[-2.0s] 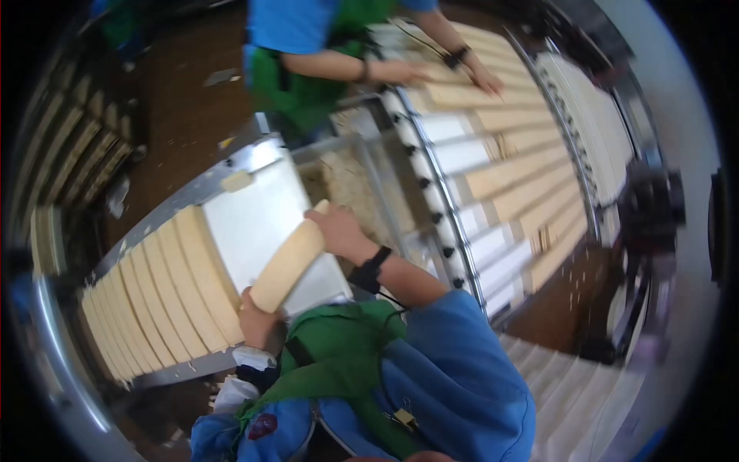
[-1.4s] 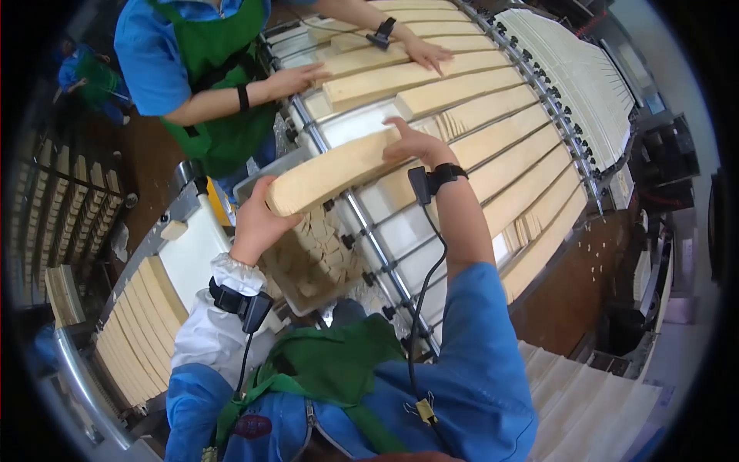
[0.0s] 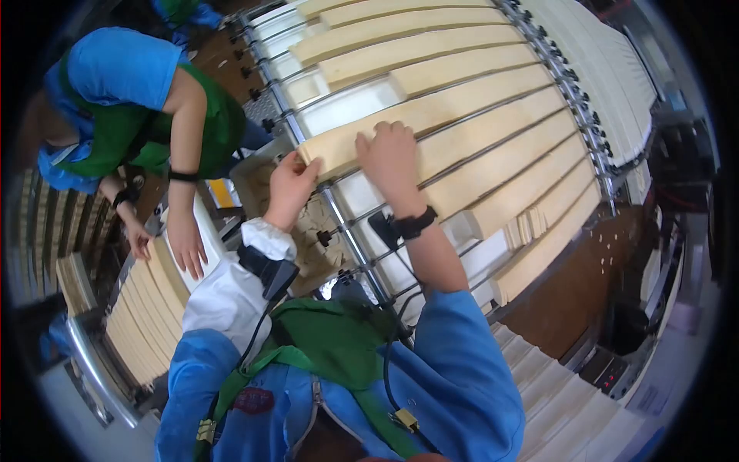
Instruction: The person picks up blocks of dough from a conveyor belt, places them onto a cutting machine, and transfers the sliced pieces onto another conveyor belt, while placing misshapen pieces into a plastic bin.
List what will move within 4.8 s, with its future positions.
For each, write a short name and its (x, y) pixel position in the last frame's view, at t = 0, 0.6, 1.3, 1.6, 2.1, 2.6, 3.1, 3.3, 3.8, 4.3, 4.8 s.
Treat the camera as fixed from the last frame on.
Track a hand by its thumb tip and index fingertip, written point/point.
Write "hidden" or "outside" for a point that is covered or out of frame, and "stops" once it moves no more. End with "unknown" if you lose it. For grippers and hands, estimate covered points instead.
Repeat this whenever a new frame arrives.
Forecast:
long pale dough block: (372, 135) (382, 130) (412, 121) stops
long pale dough block: (162, 303) (162, 303) (162, 303) (162, 303) (162, 303) (180, 300) (177, 302) (190, 290) (242, 288) (438, 312) (459, 288)
left hand: (318, 162)/(307, 151) (298, 170)/(305, 160) (263, 269)/(254, 250) (266, 282)/(259, 264) (214, 324)/(201, 315) (205, 350)/(190, 336) (198, 345)/(185, 329) (201, 338)/(181, 321) (223, 319)/(205, 294) (403, 366)/(399, 323) (425, 332)/(418, 300)
right hand: (358, 139)/(382, 135) (307, 169)/(338, 149) (342, 210)/(372, 179) (344, 210)/(377, 181) (323, 196)/(345, 165) (152, 280)/(143, 260) (151, 267)/(147, 250) (176, 241)/(179, 214) (276, 282)/(260, 261) (479, 289)/(481, 250) (499, 216)/(511, 231)

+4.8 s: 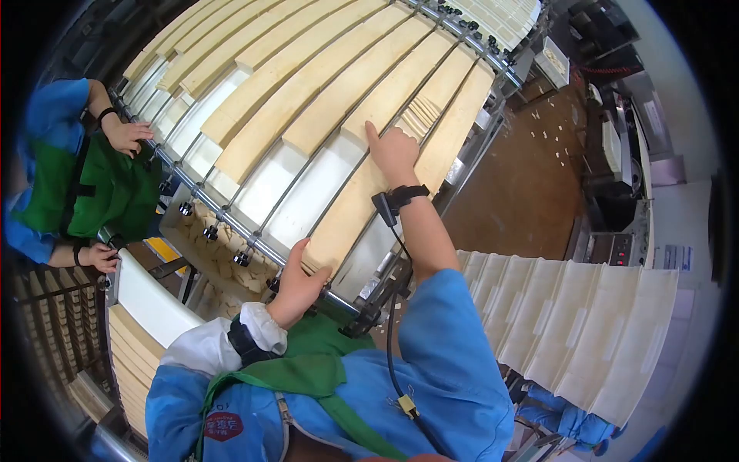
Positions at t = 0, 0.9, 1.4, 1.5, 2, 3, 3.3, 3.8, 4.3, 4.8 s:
long pale dough block: (350, 211) (378, 175) (367, 181) (361, 184) (388, 136) hidden hidden hidden hidden hidden
long pale dough block: (129, 350) (129, 350) (129, 350) (129, 350) (129, 350) (150, 346) (143, 342) (162, 316) (231, 260) (290, 209)
small dough end slice: hidden hidden (339, 227) (334, 232) (209, 276) hidden hidden hidden hidden hidden
left hand: (330, 269)/(313, 241) (349, 237)/(327, 209) (340, 222)/(324, 208) (334, 231)/(318, 216) (204, 307)/(181, 293) (178, 382)/(172, 370) (170, 375)/(169, 368) (184, 356)/(161, 345) (218, 326)/(201, 289) (272, 259)/(256, 233)
right hand: (365, 128)/(394, 138) (405, 110)/(448, 109) (360, 150)/(389, 118) (346, 193)/(364, 152) (336, 217)/(331, 176) (123, 333)/(113, 319) (119, 328)/(110, 308) (172, 295)/(146, 279) (296, 209)/(268, 183) (314, 169)/(321, 132)

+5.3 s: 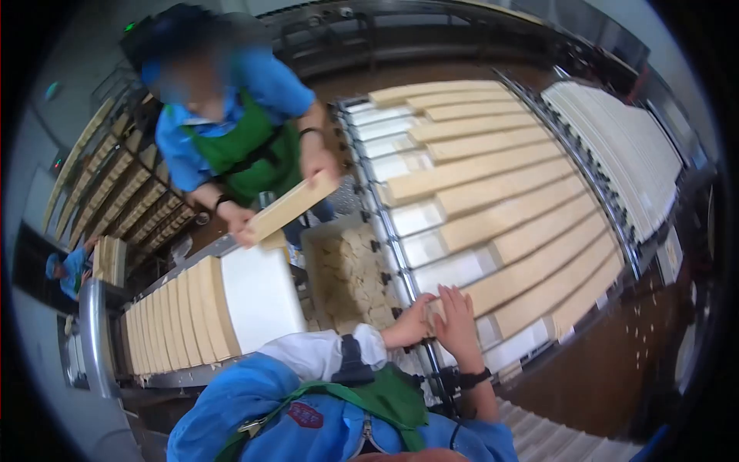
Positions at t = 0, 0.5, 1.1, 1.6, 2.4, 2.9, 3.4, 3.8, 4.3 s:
long pale dough block: (214, 308) (214, 308) (214, 308) (214, 308) (214, 308) (239, 307) (258, 300) (283, 302) (402, 286)
small dough end slice: (433, 312) (345, 301) hidden hidden hidden hidden hidden hidden hidden
left hand: (425, 322)/(433, 297) (328, 308)/(319, 286) (263, 325)/(257, 313) (259, 324)/(254, 311) (242, 355)/(233, 345) (233, 348)/(232, 335) (251, 340)/(235, 318) (266, 340)/(250, 314) (359, 321)/(350, 285)
right hand: (438, 317)/(444, 288) (433, 325)/(443, 285) (408, 318)/(426, 305) (399, 315)/(425, 308) (228, 293)/(225, 274) (215, 275)/(213, 256) (244, 249)/(244, 222) (306, 289)/(295, 265) (462, 283)/(454, 250)

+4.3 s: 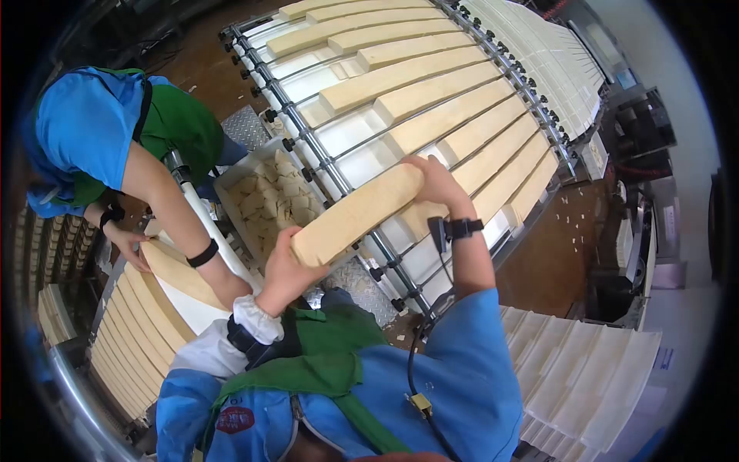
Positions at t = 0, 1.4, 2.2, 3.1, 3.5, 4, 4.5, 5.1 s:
long pale dough block: (358, 214) (429, 174) (443, 121) (433, 165) stops
long pale dough block: (148, 318) (148, 318) (148, 318) (175, 303) (179, 293) (219, 268) (441, 278) (463, 265)
left hand: (325, 268)/(300, 230) (298, 230)/(281, 202) (241, 299)/(229, 287) (207, 351)/(194, 334) (208, 340)/(190, 321) (221, 316)/(198, 299) (412, 331)/(403, 293) (445, 311)/(437, 285)
right hand: (416, 195)/(401, 163) (370, 186)/(394, 149) (383, 149)/(402, 125) (149, 277)/(139, 257) (156, 252)/(153, 231) (235, 237)/(218, 226) (485, 261)/(477, 232) (491, 211)/(505, 214)

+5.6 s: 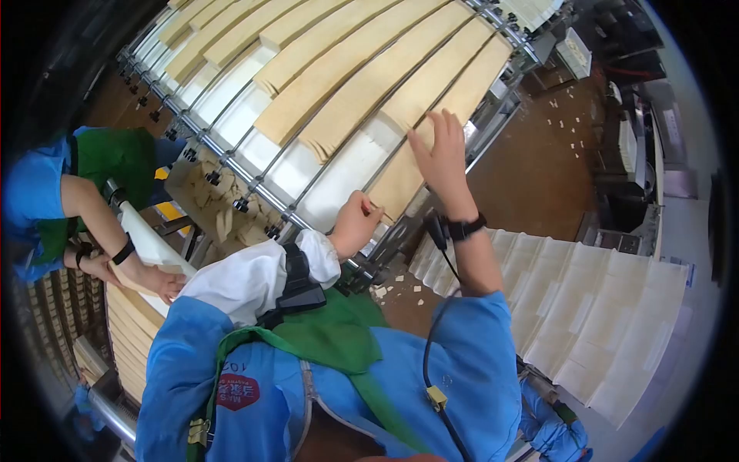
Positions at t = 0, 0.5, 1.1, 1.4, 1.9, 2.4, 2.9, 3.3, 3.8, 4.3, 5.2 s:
long pale dough block: (410, 167) (417, 147) (436, 128) stops
long pale dough block: (144, 323) (144, 323) (144, 323) (155, 301) (149, 303) (162, 272) (229, 216) (319, 211) (336, 187) (341, 180) (352, 144)
small dough end slice: (379, 213) (233, 228) hidden hidden hidden hidden hidden hidden hidden hidden hidden
small dough end slice: hidden hidden hidden hidden hidden hidden hidden hidden (298, 236) (283, 247) (194, 244)
left hand: (380, 211)/(367, 209) (224, 241)/(211, 248) (182, 339)/(172, 341) (175, 343)/(168, 336) (162, 337)/(161, 325) (172, 315)/(149, 305) (207, 287)/(187, 240) (294, 290)/(285, 239) (305, 238)/(290, 208) (273, 251)/(276, 210) (178, 265)/(165, 247)
right hand: (410, 136)/(431, 112) (372, 202)/(385, 157) (130, 292)/(115, 280) (119, 297)/(109, 284) (114, 289)/(107, 273) (160, 262)/(139, 235) (271, 179)/(251, 143) (374, 170)/(350, 138) (326, 226)/(335, 217) (308, 239)/(324, 187) (370, 215)/(390, 172)

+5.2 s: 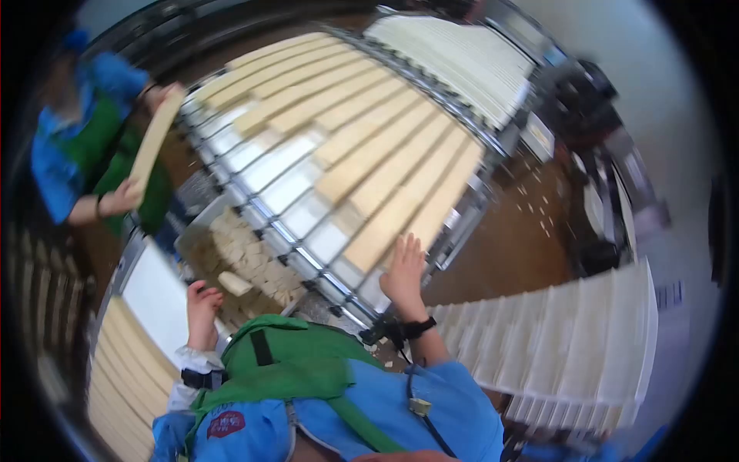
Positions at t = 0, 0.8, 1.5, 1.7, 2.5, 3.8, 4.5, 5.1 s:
long pale dough block: (136, 341) (156, 341) (170, 318) (175, 312) (255, 168) (278, 141) stops
long pale dough block: (132, 358) (132, 358) (132, 358) (132, 358) (132, 358) (132, 358) (148, 352) (164, 318)
left hand: (216, 297)/(204, 280) (173, 383)/(162, 378) (188, 360)/(170, 352) (186, 359)/(163, 349) (229, 197)/(208, 175) (146, 360)/(126, 362) (172, 386)/(161, 380) (178, 370)/(154, 354)
right hand: (387, 273)/(404, 238) (121, 323)/(110, 305) (134, 290)/(131, 262) (155, 286)/(163, 252) (288, 151)/(287, 134) (157, 299)/(139, 290) (116, 330)/(109, 316) (151, 292)/(152, 261)

